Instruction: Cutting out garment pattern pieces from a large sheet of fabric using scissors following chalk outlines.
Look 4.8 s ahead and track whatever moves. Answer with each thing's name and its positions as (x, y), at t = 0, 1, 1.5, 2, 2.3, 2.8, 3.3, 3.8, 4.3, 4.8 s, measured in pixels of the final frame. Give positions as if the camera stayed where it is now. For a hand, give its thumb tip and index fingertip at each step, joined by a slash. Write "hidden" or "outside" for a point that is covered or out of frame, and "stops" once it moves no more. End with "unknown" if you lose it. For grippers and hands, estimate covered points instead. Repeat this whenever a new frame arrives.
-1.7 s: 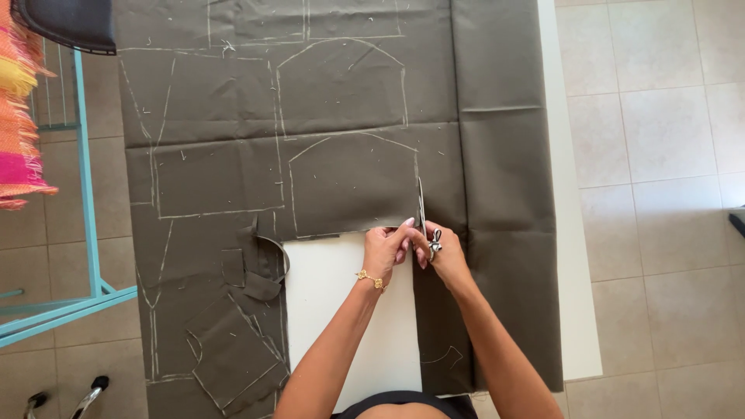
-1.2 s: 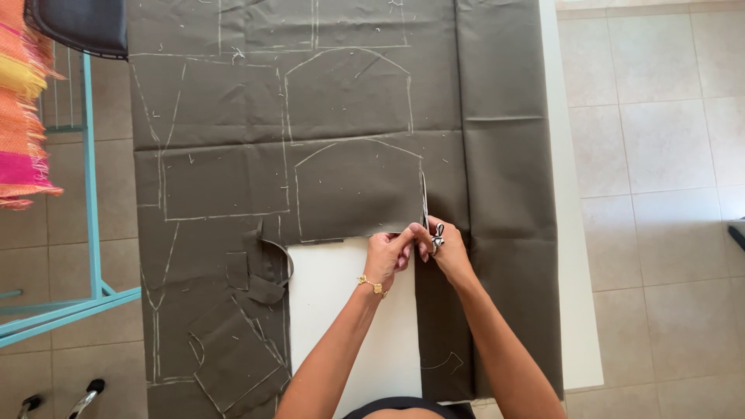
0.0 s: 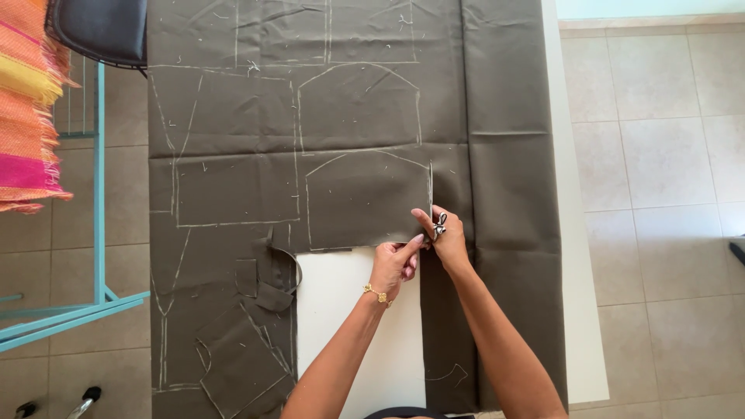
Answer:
metal scissors: (433, 209) (425, 273) (316, 285) (312, 282) (313, 284) (311, 271) (301, 264) (297, 258) (297, 250) (297, 239)
left hand: (424, 236)/(425, 245) (302, 261)/(301, 249) (294, 277)/(297, 264) (297, 278)/(300, 256) (296, 277)/(300, 255) (283, 281)/(299, 256) (277, 282)/(296, 261) (268, 285)/(294, 258) (269, 281)/(290, 257) (266, 282)/(286, 256)
right hand: (411, 212)/(425, 230) (413, 276)/(406, 293) (300, 290)/(302, 305) (292, 289)/(301, 302) (296, 290)/(303, 304) (295, 277)/(302, 292) (283, 268)/(301, 293) (278, 261)/(299, 286) (276, 251)/(296, 275) (275, 240)/(302, 263)

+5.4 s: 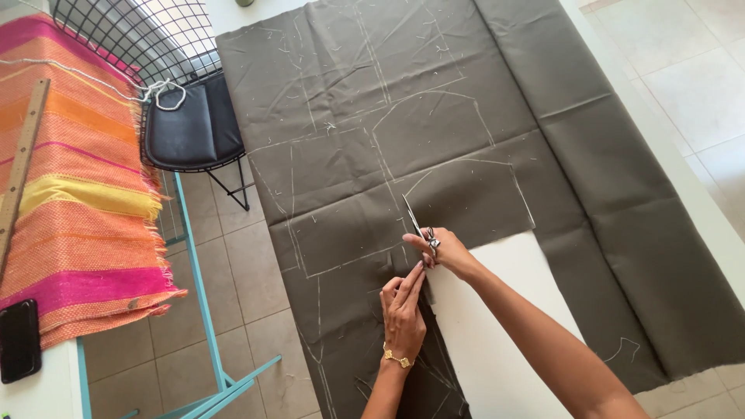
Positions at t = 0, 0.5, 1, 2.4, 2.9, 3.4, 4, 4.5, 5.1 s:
metal scissors: (419, 229) (419, 232) (419, 232) hidden hidden outside (650, 87) (556, 162) (548, 158)
left hand: (407, 298)/(422, 269) (406, 297)/(421, 268) (407, 297)/(421, 269) (649, 291)/(652, 266) outside (648, 245)/(633, 238) (540, 228)/(535, 221) (533, 189)/(519, 182) (534, 185)/(521, 181)

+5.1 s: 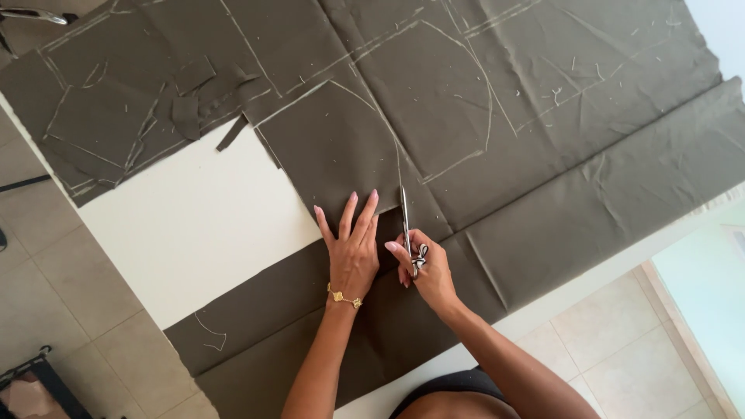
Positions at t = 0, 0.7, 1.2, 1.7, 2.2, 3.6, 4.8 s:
metal scissors: (409, 236) (408, 225) (410, 221) (408, 218) (408, 207) (410, 180) (411, 157)
right hand: (387, 245)/(395, 254) (388, 232)/(391, 252) (390, 227)/(397, 250) (388, 222)/(397, 246) (388, 213)/(399, 237) (392, 185)/(404, 209) (395, 166)/(410, 186)

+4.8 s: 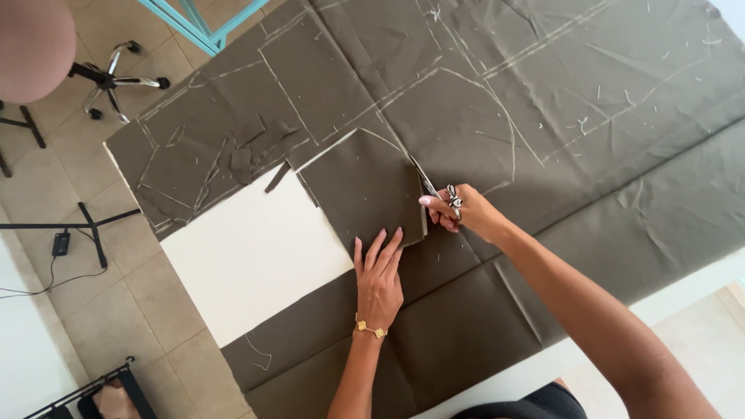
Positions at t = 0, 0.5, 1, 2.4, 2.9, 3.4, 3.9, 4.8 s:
metal scissors: (434, 192) (432, 181) (432, 175) (418, 154) (407, 146) (397, 142) (392, 137) (452, 162)
right hand: (419, 201)/(434, 219) (420, 196)/(439, 209) (425, 193)/(444, 200) (408, 170)/(446, 166) (399, 164)/(438, 160) (389, 160)/(424, 152) (384, 158)/(421, 145) (437, 187)/(458, 192)

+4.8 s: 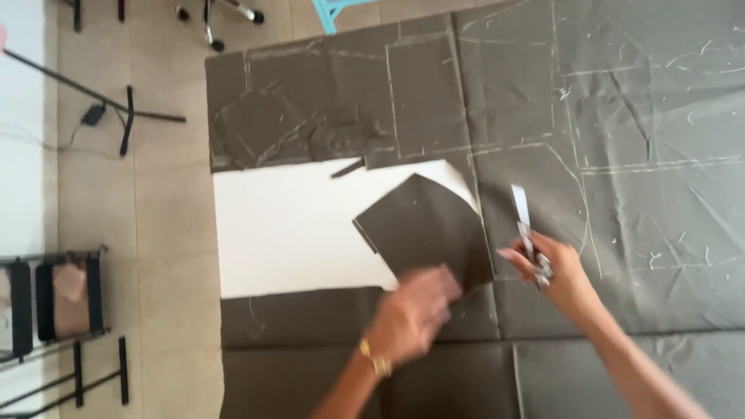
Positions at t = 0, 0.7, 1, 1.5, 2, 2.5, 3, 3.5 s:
metal scissors: (529, 239) (528, 379) (451, 366) (463, 328) (449, 348) (448, 353) (446, 365) (444, 365)
dark olive fabric piece with curved edge: (425, 233) (407, 233) (372, 263) (379, 253) (371, 262) (371, 261) (368, 267) (369, 271)
left hand: (445, 308)/(458, 290) (370, 235)/(365, 218) (379, 301)/(373, 284) (390, 305)/(394, 305) (421, 295)/(421, 303) (420, 298)/(415, 292) (420, 305)/(419, 314) (421, 309)/(421, 317)
right hand: (504, 254)/(520, 267) (500, 381)/(505, 402) (436, 375)/(444, 402) (450, 338)/(453, 351) (429, 364)/(439, 375) (429, 364)/(439, 377) (425, 376)/(443, 396) (423, 374)/(446, 396)

